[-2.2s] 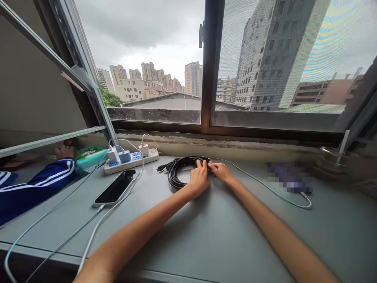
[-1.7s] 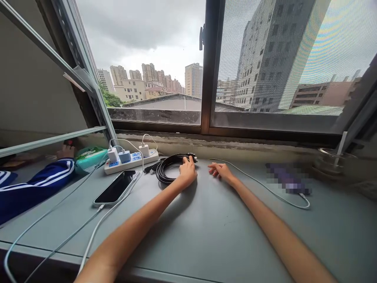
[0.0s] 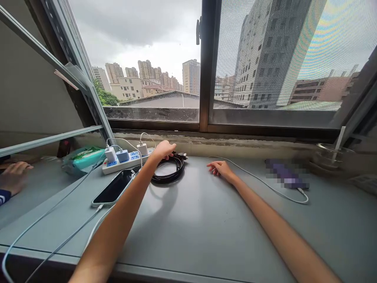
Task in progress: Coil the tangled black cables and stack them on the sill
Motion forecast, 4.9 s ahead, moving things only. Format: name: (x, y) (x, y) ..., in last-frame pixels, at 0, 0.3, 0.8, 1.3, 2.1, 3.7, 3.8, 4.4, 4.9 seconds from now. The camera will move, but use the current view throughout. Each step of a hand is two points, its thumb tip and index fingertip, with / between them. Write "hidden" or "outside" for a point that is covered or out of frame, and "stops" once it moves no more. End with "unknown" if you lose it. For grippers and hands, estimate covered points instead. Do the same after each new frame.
black HDMI cable: hidden (153, 145) (178, 129) (206, 167) (195, 156) (217, 137) (222, 137) (220, 170) (209, 165)
left hand: (174, 146)/(173, 153) (160, 130)/(159, 135) (198, 135)/(194, 133) (224, 172)/(224, 170) (202, 142)/(202, 149) (182, 127)/(184, 124) (182, 128)/(186, 125) (202, 127)/(214, 146) (208, 131)/(213, 132)
right hand: (208, 163)/(207, 166) (208, 163)/(207, 166) (209, 159)/(208, 166) (222, 151)/(210, 162) (201, 148)/(201, 148) (250, 108)/(242, 108) unknown

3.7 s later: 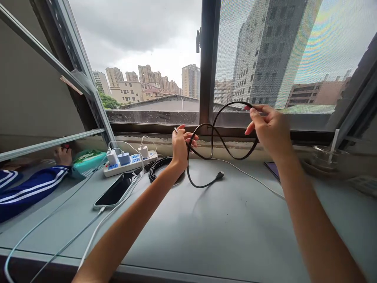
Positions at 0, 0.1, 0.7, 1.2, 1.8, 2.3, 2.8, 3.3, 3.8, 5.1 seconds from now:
black HDMI cable: (218, 140) (223, 139) (221, 171) (210, 167) (215, 160) (225, 146) (239, 111) (254, 118) (249, 141) (229, 154)
left hand: (184, 130)/(186, 127) (184, 131)/(187, 128) (203, 130)/(215, 148) (209, 134)/(213, 135) (206, 126)/(218, 127) (201, 135)/(200, 129) (176, 127)/(179, 131) (175, 128)/(177, 127) (189, 126)/(196, 125) (202, 116)/(211, 122)

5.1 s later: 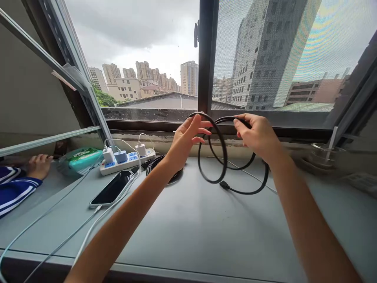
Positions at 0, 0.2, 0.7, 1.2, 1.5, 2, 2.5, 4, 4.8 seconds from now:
black HDMI cable: (227, 152) (230, 151) (233, 146) (233, 124) (222, 134) (226, 134) (219, 137) (207, 133) (214, 146)
left hand: (198, 113)/(208, 119) (202, 115)/(205, 129) (206, 117)/(204, 128) (214, 135)/(205, 122) (200, 126)/(197, 144) (203, 127)/(198, 146) (194, 119)/(181, 143) (192, 133)/(195, 132) (208, 132)/(205, 137)
right hand: (231, 121)/(228, 120) (236, 107)/(227, 111) (230, 123)/(231, 103) (242, 105)/(244, 80) (236, 107)/(232, 99) (235, 108)/(230, 96) (223, 125)/(222, 108) (215, 130)/(223, 117) (218, 127)/(216, 121)

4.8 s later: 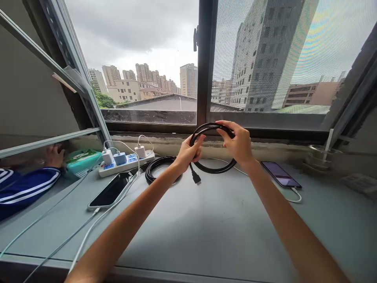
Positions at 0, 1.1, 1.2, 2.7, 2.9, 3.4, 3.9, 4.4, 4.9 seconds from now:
black HDMI cable: (213, 148) (204, 143) (204, 144) (211, 172) stops
black HDMI cable: hidden hidden hidden hidden hidden hidden hidden (168, 167) (168, 156)
left hand: (207, 135)/(205, 139) (184, 123)/(176, 143) (184, 123)/(177, 143) (200, 163)/(200, 162) (200, 160)/(198, 156) (184, 168)/(180, 160) unknown
right hand: (217, 129)/(215, 124) (211, 131)/(225, 146) (212, 130)/(224, 145) (216, 168)/(218, 164) (218, 166)/(219, 162) (221, 164)/(223, 163) (222, 164)/(224, 164) unknown

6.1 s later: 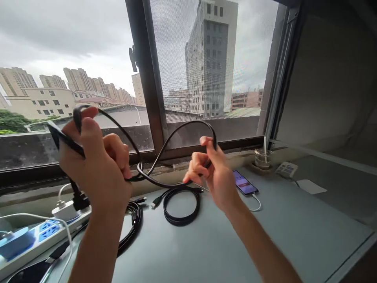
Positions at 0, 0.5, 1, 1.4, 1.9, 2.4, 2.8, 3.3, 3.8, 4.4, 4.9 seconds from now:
black HDMI cable: (144, 157) (142, 123) (160, 131) (169, 149) (168, 161) (177, 149) (171, 147) (174, 149) (169, 143) (170, 148) (167, 153)
left hand: (93, 123)/(101, 120) (77, 127)/(102, 125) (103, 126)/(119, 124) (157, 140)/(170, 146) (161, 137)/(173, 157) (179, 144)/(175, 154) (163, 144)/(162, 163) unknown
right hand: (208, 141)/(201, 148) (235, 120)/(226, 115) (228, 123)/(219, 107) (169, 167)/(178, 126) (174, 158)/(181, 128) (186, 137)/(186, 123) (175, 140)/(181, 127) (178, 153)/(168, 146) (179, 156)/(172, 155) (184, 143)/(191, 128) (178, 151)/(178, 152)

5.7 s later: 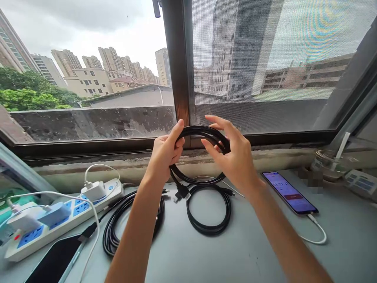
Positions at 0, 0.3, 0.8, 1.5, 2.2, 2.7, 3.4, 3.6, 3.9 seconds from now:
bundle of black cables: (133, 222) (133, 222) (133, 222) (133, 222) (133, 222) (132, 226) (128, 230) (125, 231) (119, 234)
black HDMI cable: (199, 155) (203, 163) (200, 173) (204, 193) (207, 207) stops
left hand: (185, 121)/(175, 149) (193, 130)/(187, 152) (206, 142)/(200, 147) (195, 163)/(186, 171) (150, 189)/(149, 188) (147, 188)/(149, 181) (159, 199)/(162, 193) (158, 193)/(157, 188) (157, 187)/(148, 187)
right hand: (206, 140)/(204, 124) (209, 143)/(199, 132) (213, 146)/(202, 139) (197, 166)/(197, 171) (205, 184)/(202, 182) (203, 181)/(201, 181) (186, 192)/(184, 194) (169, 202)/(174, 201) (146, 219)/(172, 232)

